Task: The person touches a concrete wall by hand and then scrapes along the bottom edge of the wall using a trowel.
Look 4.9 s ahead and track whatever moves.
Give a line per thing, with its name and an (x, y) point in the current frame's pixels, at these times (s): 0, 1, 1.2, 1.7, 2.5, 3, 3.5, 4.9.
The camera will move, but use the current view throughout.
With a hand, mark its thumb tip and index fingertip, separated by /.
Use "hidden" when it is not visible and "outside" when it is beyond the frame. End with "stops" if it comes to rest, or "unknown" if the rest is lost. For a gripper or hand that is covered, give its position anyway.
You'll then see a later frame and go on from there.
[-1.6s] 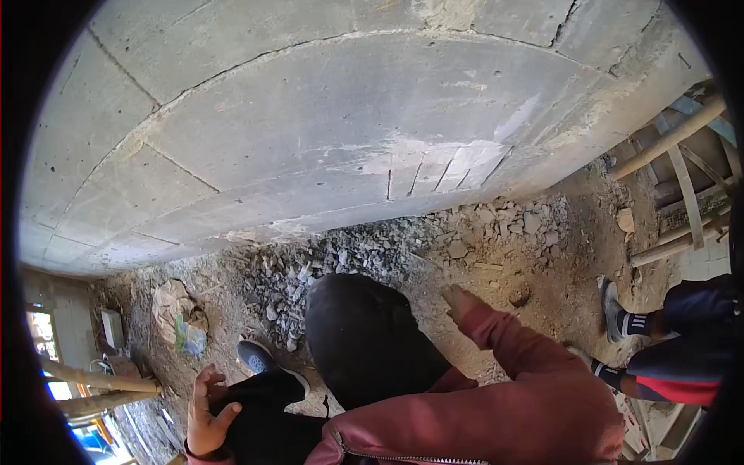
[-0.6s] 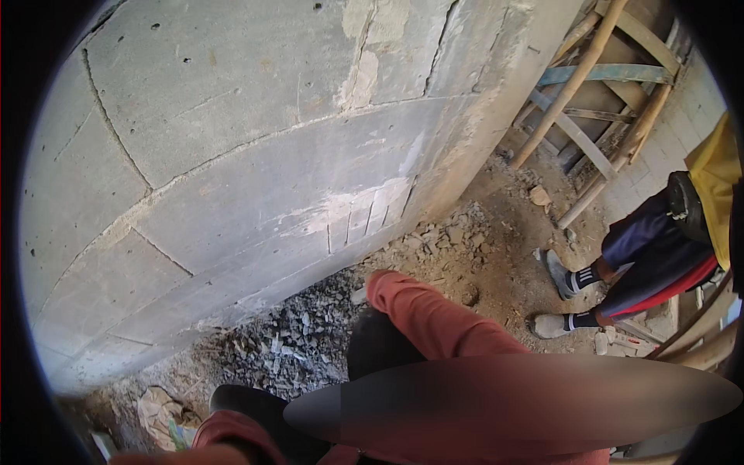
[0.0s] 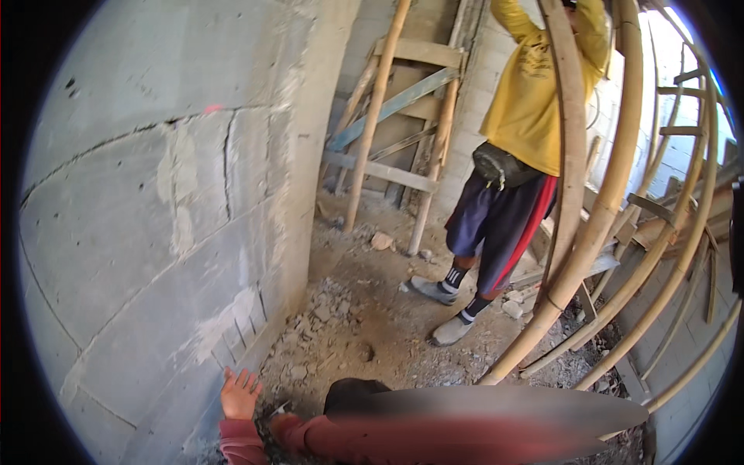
left hand: (231, 375)/(230, 364) (217, 352)/(224, 345) (220, 353)/(224, 345) (236, 355)/(235, 348) (243, 358)/(236, 352) (241, 369)/(229, 342) (246, 404)/(246, 386) (253, 419)/(256, 406)
right hand: (278, 434)/(281, 431) (274, 410)/(277, 406) (273, 401)/(276, 398) (281, 405)/(285, 402) (285, 407)/(289, 404) (278, 411)/(284, 407) (279, 420)/(287, 411) (274, 426)/(278, 419)

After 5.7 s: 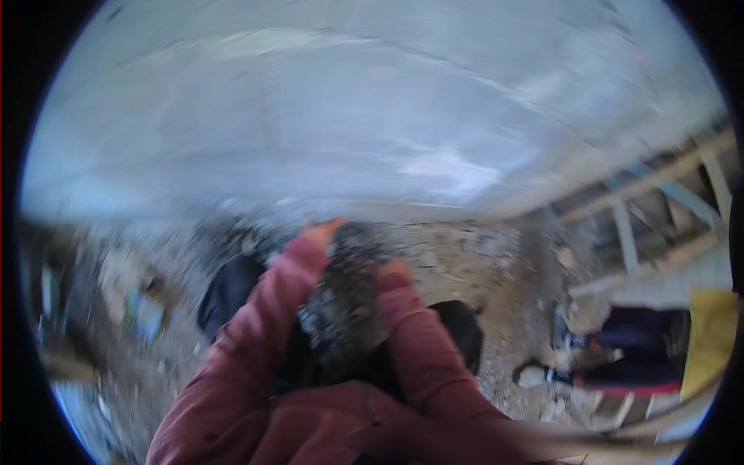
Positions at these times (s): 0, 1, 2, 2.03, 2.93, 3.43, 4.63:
metal trowel with wooden handle: hidden (363, 236) (302, 160) (300, 165) (274, 192) (251, 161) (218, 204)
left hand: (329, 222)/(320, 215) (309, 221)/(289, 177) (326, 248)/(326, 224) (324, 247)/(322, 221) (312, 217)/(295, 170) (301, 224)/(281, 179) (272, 216)/(247, 175)
right hand: (370, 262)/(382, 265) (435, 267)/(422, 249) (338, 193)/(342, 188) (336, 194)/(340, 190) (286, 213)/(300, 202) (261, 215)/(277, 205) (233, 224)/(246, 221)

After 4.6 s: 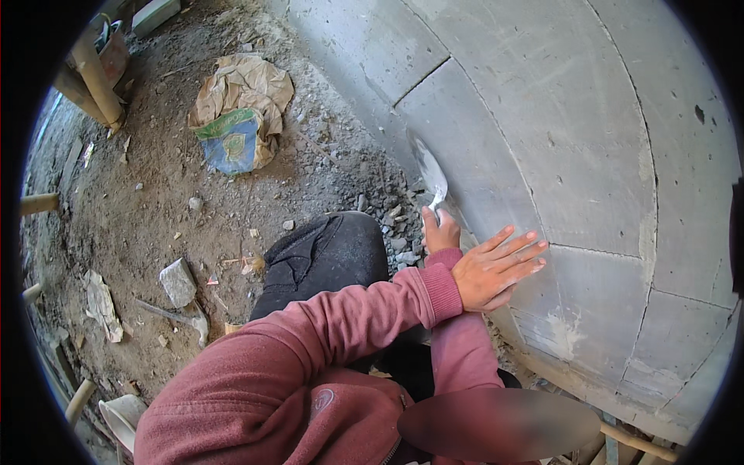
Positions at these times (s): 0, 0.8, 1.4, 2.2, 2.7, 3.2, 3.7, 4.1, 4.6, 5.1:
metal trowel with wooden handle: (432, 174) (424, 153) (398, 144) (404, 168) (410, 186) (362, 181) (401, 187) (391, 191) (404, 187) (373, 223)
right hand: (429, 206)/(435, 212) (395, 188)/(402, 195) (391, 175)/(398, 172) (393, 204)/(401, 204) (409, 218)/(417, 221) (379, 217)/(390, 212) (391, 219)/(401, 221) (397, 227)/(406, 226) (403, 220)/(417, 223) (413, 227)/(421, 227)

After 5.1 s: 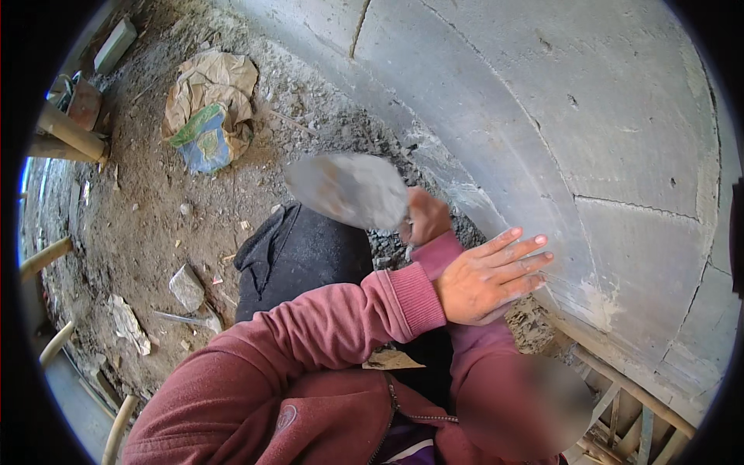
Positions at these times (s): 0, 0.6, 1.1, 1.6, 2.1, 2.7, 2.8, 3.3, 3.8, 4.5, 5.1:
metal trowel with wooden handle: (360, 193) (395, 160) (420, 142) (421, 170) (439, 157) (346, 186) (377, 162) (373, 158) (406, 153) (400, 157) (406, 165)
left hand: (507, 295)/(540, 277) (514, 299)/(545, 285) (514, 297)/(544, 281) (513, 298)/(541, 284) (515, 307)/(546, 294) (512, 304)/(539, 291) (506, 303)/(534, 289) (497, 296)/(525, 282) stops
right hand: (407, 191)/(419, 188) (407, 208)/(423, 202) (412, 193)/(430, 191) (422, 205)/(439, 202) (433, 214)/(450, 209) (387, 209)/(406, 200) (393, 199)/(413, 192) (394, 193)/(409, 193) (402, 194)/(419, 193) (399, 190)/(417, 189) (406, 195)/(425, 193)

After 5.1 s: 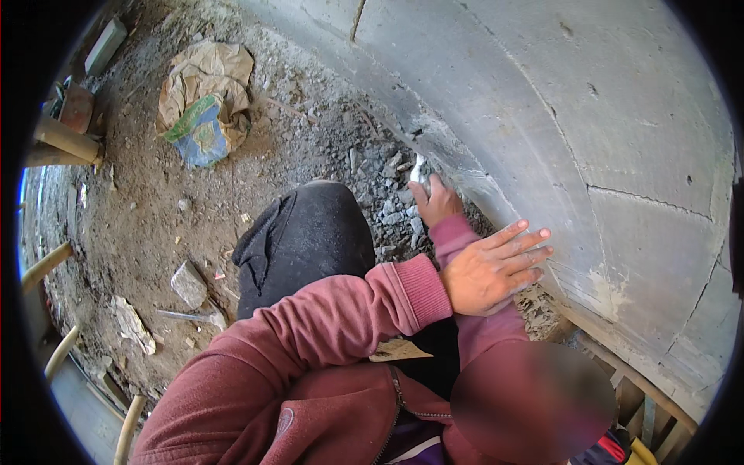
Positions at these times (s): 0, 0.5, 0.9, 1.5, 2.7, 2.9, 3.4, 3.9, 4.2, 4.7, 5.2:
metal trowel with wooden handle: (410, 151) (427, 155) (416, 143) (441, 171) (458, 189) (424, 209) (468, 196) (490, 231) (465, 187) (414, 221) (453, 192)
left hand: (515, 285)/(540, 271) (519, 286)/(544, 273) (514, 284)/(541, 266) (519, 284)/(544, 269) (523, 297)/(546, 288) (525, 299)/(548, 289) (506, 295)/(511, 282) (515, 265)/(509, 265) (490, 269)/(484, 248) (418, 355)/(422, 346) (420, 349)/(430, 337)
right hand: (412, 182)/(430, 180) (417, 179)/(435, 180) (414, 182)/(433, 185) (439, 201)/(456, 205) (460, 218)/(475, 221) (451, 224)/(466, 221) (472, 250)/(482, 234) (491, 303)/(510, 279) (473, 253)/(487, 236) (471, 232)/(475, 224) (483, 244)/(490, 234)

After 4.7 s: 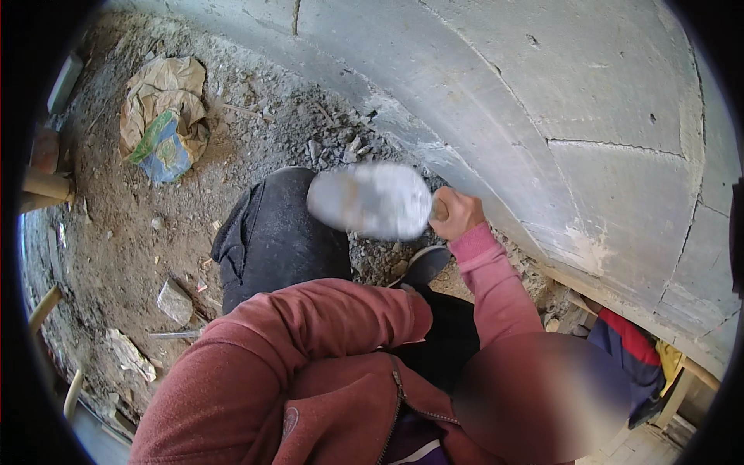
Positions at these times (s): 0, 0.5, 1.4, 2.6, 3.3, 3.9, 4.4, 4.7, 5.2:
metal trowel with wooden handle: (381, 202) (417, 167) (411, 159) (467, 192) (455, 182) (463, 187) (466, 180) (467, 185) (450, 188)
left hand: (407, 335)/(411, 325) (408, 329)/(417, 315) (411, 326)/(416, 312) (477, 209)/(468, 192) (476, 203)/(464, 185) (483, 204)/(478, 189) (468, 194)/(468, 185) (472, 200)/(471, 191) (467, 205)/(461, 205)
right hand: (439, 205)/(442, 196) (454, 215)/(460, 205) (440, 208)/(448, 199) (477, 243)/(479, 224) (474, 244)/(479, 226) (476, 237)/(482, 218) (466, 218)/(468, 209) (473, 220)/(477, 206) (454, 230)/(455, 214)

